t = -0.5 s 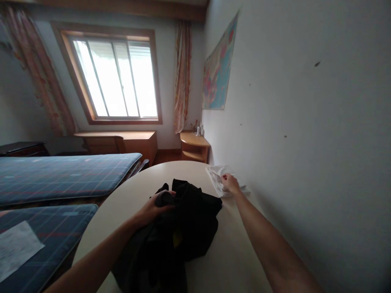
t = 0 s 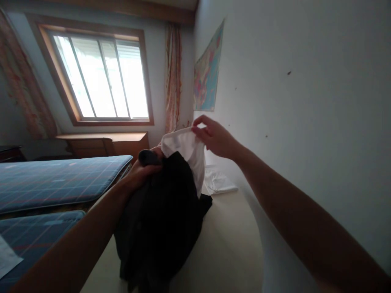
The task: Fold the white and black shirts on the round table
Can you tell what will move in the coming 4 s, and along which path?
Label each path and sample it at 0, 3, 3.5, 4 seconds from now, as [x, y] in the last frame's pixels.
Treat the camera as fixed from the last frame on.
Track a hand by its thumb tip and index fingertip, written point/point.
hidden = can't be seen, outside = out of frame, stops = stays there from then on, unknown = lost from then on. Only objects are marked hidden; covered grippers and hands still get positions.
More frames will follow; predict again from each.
bunch of dark grey and black clothes: [142, 232] [113, 192] [144, 273] [143, 283]
off-white shirt: [186, 153] [112, 131] [133, 205] [149, 233]
white T-shirt: [219, 181] [193, 172] [191, 195] [167, 198]
right hand: [190, 128]/[193, 130] [177, 189]/[174, 154] [190, 177]/[179, 167] [170, 196]/[168, 188]

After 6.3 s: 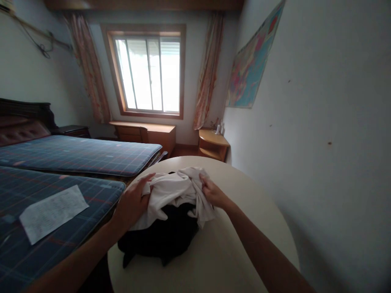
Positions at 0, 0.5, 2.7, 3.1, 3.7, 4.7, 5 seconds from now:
bunch of dark grey and black clothes: [156, 244] [169, 215] [156, 189] stops
off-white shirt: [147, 208] [152, 180] [154, 170] stops
white T-shirt: [180, 191] [176, 181] [165, 166] [165, 166] [165, 166] [165, 166] [166, 162]
left hand: [151, 189]/[156, 178] [166, 212]/[169, 190] [116, 211]/[115, 221] unknown

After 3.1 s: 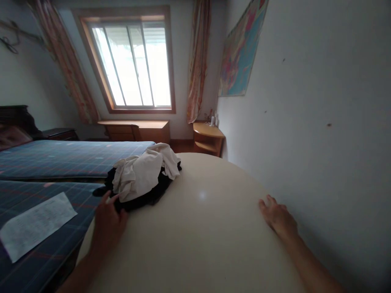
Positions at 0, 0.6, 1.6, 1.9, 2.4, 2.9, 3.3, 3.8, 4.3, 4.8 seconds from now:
white T-shirt: [152, 165] [152, 165] [152, 165] [151, 161] [168, 174] [197, 182] [196, 184] [196, 187] [194, 201] [197, 216]
right hand: [262, 200]/[268, 199] [202, 196]/[204, 185] unknown

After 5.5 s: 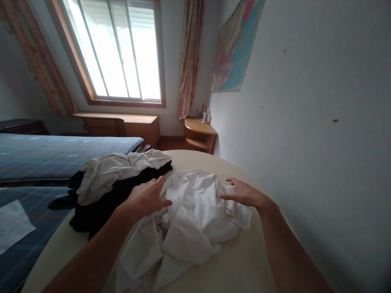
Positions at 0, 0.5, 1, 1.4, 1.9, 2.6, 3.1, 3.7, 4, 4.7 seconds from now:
white T-shirt: [191, 216] [184, 213] [184, 204] [187, 199] [185, 199] [188, 194] [187, 192] [193, 196] stops
left hand: [170, 195]/[165, 180] [155, 171]/[160, 164] [175, 207]/[173, 195] [168, 188]/[170, 181] [178, 214]/[180, 205] [173, 194]/[169, 185] [168, 182]/[167, 183] [173, 194]/[174, 190] [181, 244]/[185, 226] [180, 217]/[182, 217]
right hand: [221, 194]/[225, 182] [230, 187]/[231, 192] [214, 208]/[212, 193] [223, 179]/[222, 179] [206, 206]/[200, 201] [231, 193]/[226, 186] [213, 197]/[211, 196] [259, 183]/[253, 180] [215, 227]/[211, 216] [218, 214]/[214, 216]

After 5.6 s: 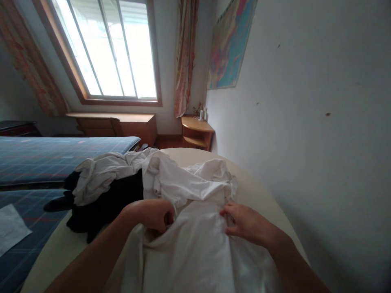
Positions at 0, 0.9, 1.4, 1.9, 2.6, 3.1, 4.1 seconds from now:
left hand: [161, 229]/[167, 226] [176, 204]/[176, 199] [162, 187]/[160, 188] [157, 182]/[157, 186] [163, 177]/[163, 165] [179, 207]/[179, 195] [169, 193]/[170, 176]
right hand: [228, 231]/[221, 220] [234, 226]/[235, 231] [226, 190]/[225, 179] [241, 175]/[237, 175] [210, 183]/[214, 175] [213, 181]/[213, 173] [224, 181]/[227, 174]

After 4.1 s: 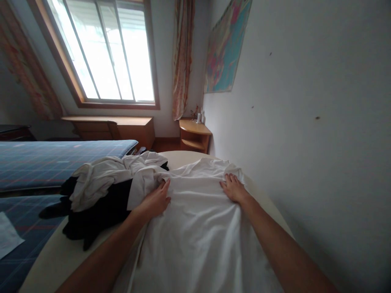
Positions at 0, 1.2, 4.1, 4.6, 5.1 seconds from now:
white T-shirt: [199, 224] [206, 229] [211, 234] [216, 232] [214, 232]
left hand: [167, 196]/[168, 179] [159, 197]/[160, 193] [163, 188]/[159, 175] [192, 220]/[196, 203] [185, 233]/[188, 220]
right hand: [221, 183]/[224, 176] [188, 222]/[185, 203] unknown

